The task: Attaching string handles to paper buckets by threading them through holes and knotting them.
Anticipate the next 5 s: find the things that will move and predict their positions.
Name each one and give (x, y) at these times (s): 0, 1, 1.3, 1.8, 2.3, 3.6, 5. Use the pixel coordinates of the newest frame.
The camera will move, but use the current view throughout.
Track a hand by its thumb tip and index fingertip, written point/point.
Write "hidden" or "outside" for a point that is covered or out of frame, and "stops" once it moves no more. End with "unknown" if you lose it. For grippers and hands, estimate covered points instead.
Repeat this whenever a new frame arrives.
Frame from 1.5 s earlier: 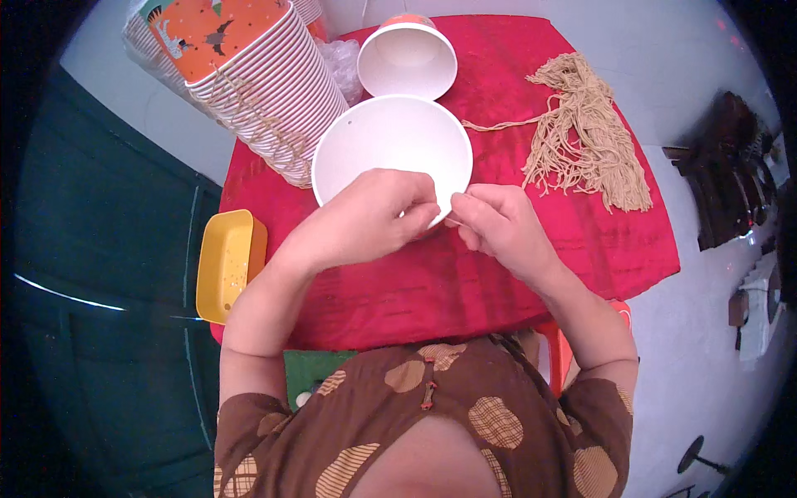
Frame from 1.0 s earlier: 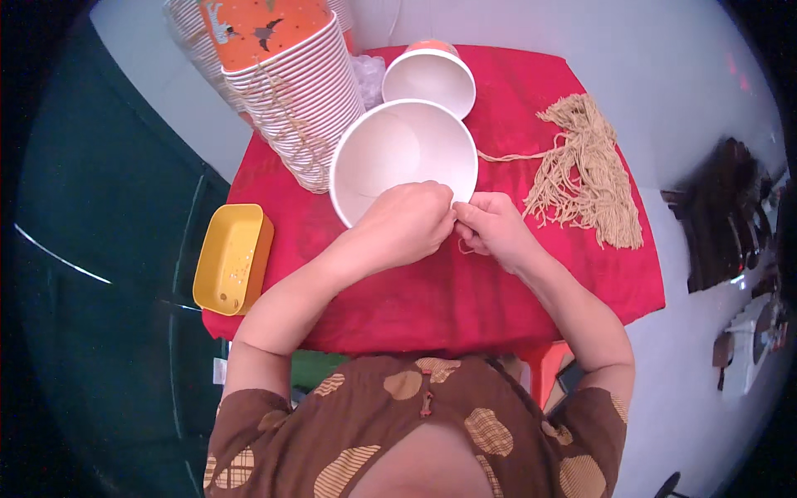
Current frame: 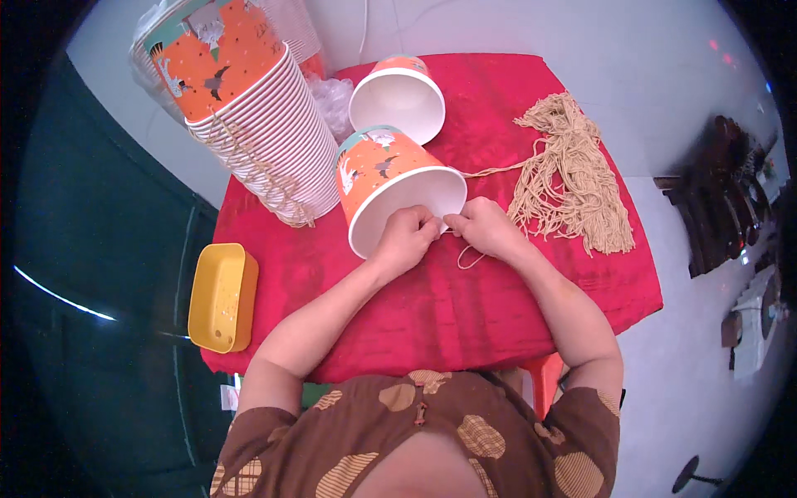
piece of tan twine: (463, 261) (444, 295) (445, 296) (445, 295) (447, 287) (438, 288) (438, 291)
right hand: (450, 223)/(461, 229) (451, 233)/(455, 229) (457, 229)/(450, 217) (452, 226)/(452, 224) (455, 234)/(451, 230) (448, 218)/(448, 216) (446, 220)/(440, 208)

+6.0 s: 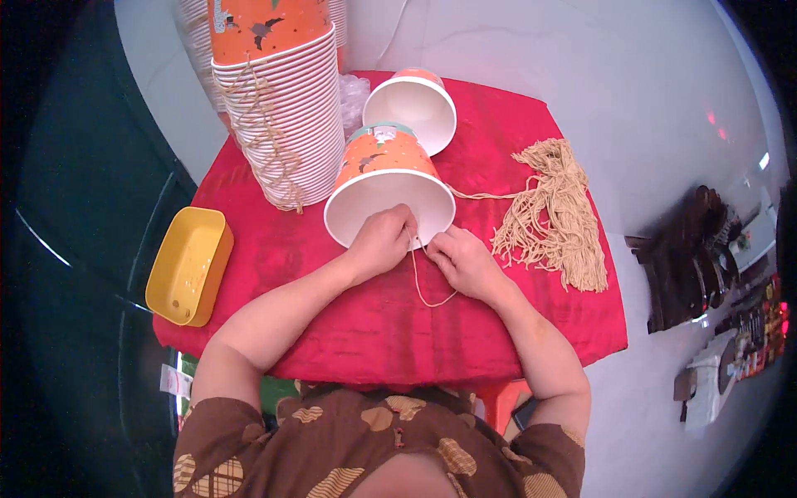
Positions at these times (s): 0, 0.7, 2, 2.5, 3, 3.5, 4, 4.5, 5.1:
piece of tan twine: (421, 296) (431, 282) (428, 271) (426, 280) stops
left hand: (413, 227)/(409, 226) (424, 230)/(420, 240) (426, 242)/(422, 239) (418, 230)/(416, 235) (418, 221)/(419, 230) (417, 235)/(411, 232) stops
right hand: (432, 253)/(435, 249) (438, 250)/(438, 245) (460, 223)/(463, 219) (436, 240)/(437, 232) (425, 236)/(429, 233) (427, 235)/(430, 234) (426, 236)/(430, 235) (424, 243)/(429, 243) (425, 241)/(424, 239)

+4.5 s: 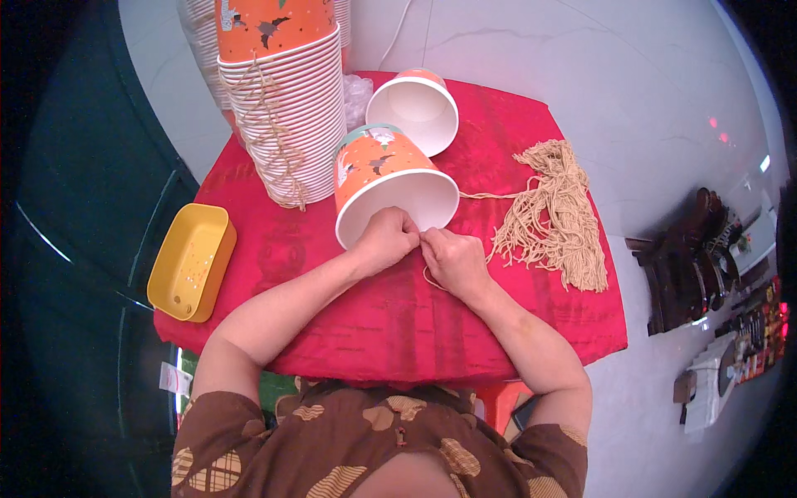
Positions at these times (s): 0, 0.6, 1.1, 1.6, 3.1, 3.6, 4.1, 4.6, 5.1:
orange Halloween paper bucket: (392, 184) (395, 184) (391, 182) (390, 183) (453, 188) (454, 201) (445, 199) (392, 151) (382, 153)
piece of tan twine: (427, 278) (426, 279) (426, 280) (425, 279) (473, 266) (449, 240) (424, 214) (398, 190) (364, 222)
left hand: (413, 237)/(409, 237) (415, 235)/(407, 234) (415, 239)/(407, 239) (406, 234)/(402, 236) (449, 282)/(434, 277) (426, 256)/(388, 257) (406, 241)/(407, 249) (383, 213)/(396, 214) (382, 215)/(402, 222)
right hand: (424, 242)/(430, 242) (426, 240)/(425, 238) (427, 239)/(428, 239) (436, 251)/(434, 247) (511, 189)/(512, 186) (479, 208)/(474, 190) (454, 227)/(455, 207) (439, 241)/(437, 231) (437, 240)/(437, 235)

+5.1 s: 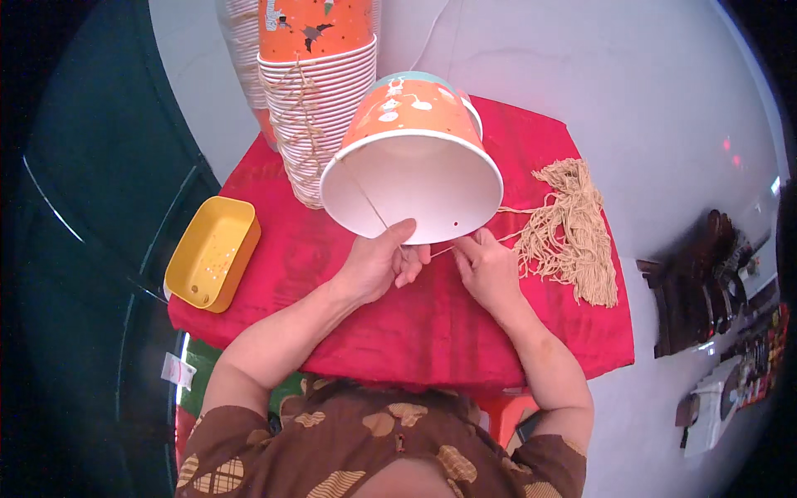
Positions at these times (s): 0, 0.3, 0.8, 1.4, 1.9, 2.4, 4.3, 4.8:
orange Halloween paper bucket: (412, 162) (429, 178) (425, 182) (399, 166) (412, 175) (411, 174) (433, 194) (433, 195)
piece of tan twine: (389, 228) (402, 240) (409, 262) (399, 254) (403, 259) (404, 259) (387, 252) (385, 253)
left hand: (409, 220)/(427, 229) (421, 236)/(434, 243) (418, 236)/(429, 242) (407, 222)/(426, 228) (417, 231)/(434, 241) (415, 229)/(433, 237) (403, 241)/(423, 269) (405, 240)/(390, 271)
right hand: (458, 250)/(458, 244) (476, 231)/(467, 228) (519, 214)/(515, 204) (441, 252)/(426, 294) (496, 218)/(474, 213) (489, 222)/(474, 223) (452, 268)/(453, 294) unknown

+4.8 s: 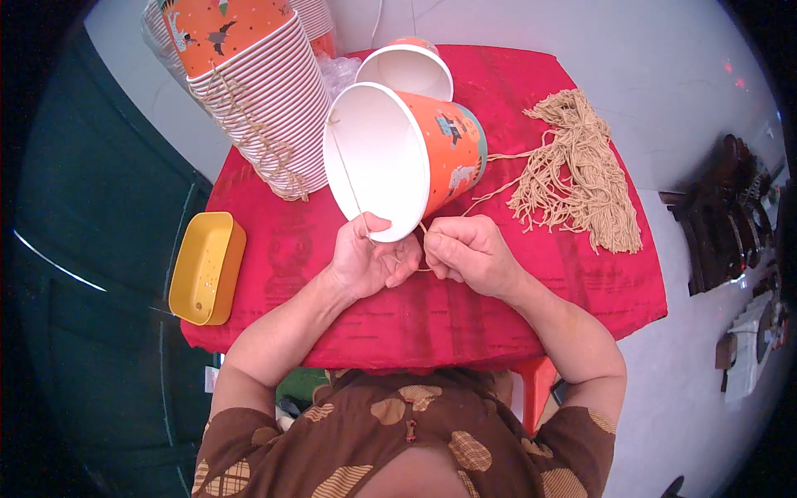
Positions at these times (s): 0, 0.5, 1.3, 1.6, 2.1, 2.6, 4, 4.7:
orange Halloween paper bucket: (401, 158) (402, 158) (401, 158) (403, 158) (387, 157) (401, 155) (367, 192) (381, 186)
piece of tan twine: (367, 230) (368, 230) (368, 230) (369, 230) (371, 230) (391, 233) (400, 252) (404, 254)
left hand: (380, 215)/(371, 250) (380, 215)/(372, 250) (380, 217)/(372, 252) (382, 217)/(373, 252) (382, 217)/(381, 248) (401, 213)/(408, 247) (415, 230)/(410, 224) (422, 235)/(416, 240)

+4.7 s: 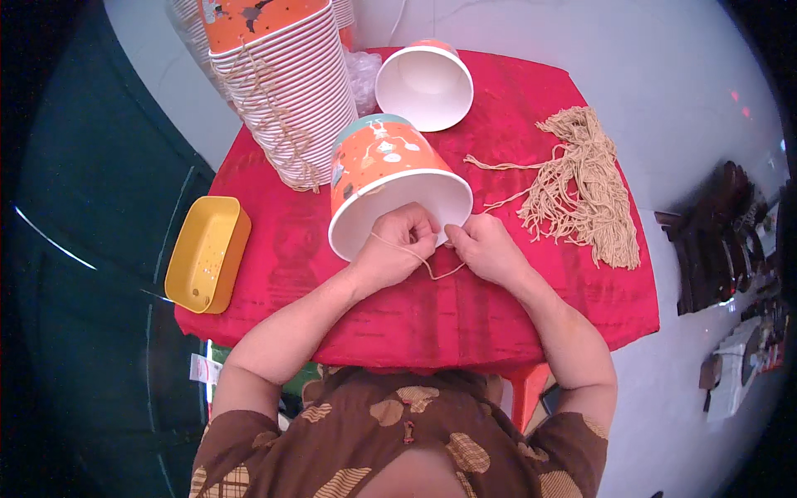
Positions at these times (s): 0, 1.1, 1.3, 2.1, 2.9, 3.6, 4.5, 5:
piece of tan twine: (413, 254) (418, 255) (418, 256) (413, 241) (426, 257) (419, 248) (403, 231) (404, 224)
left hand: (433, 237)/(426, 240) (441, 242)/(433, 244) (438, 242)/(430, 245) (432, 235)/(427, 239) (427, 237)/(428, 231) (429, 234)/(422, 227) (416, 232)/(413, 232) (412, 225)/(410, 225)
right hand: (448, 226)/(455, 238) (453, 236)/(452, 234) (454, 239)/(452, 229) (439, 245)/(443, 248) (445, 230)/(442, 223) (446, 226)/(438, 214) (441, 243)/(443, 238) (443, 258)/(446, 254)

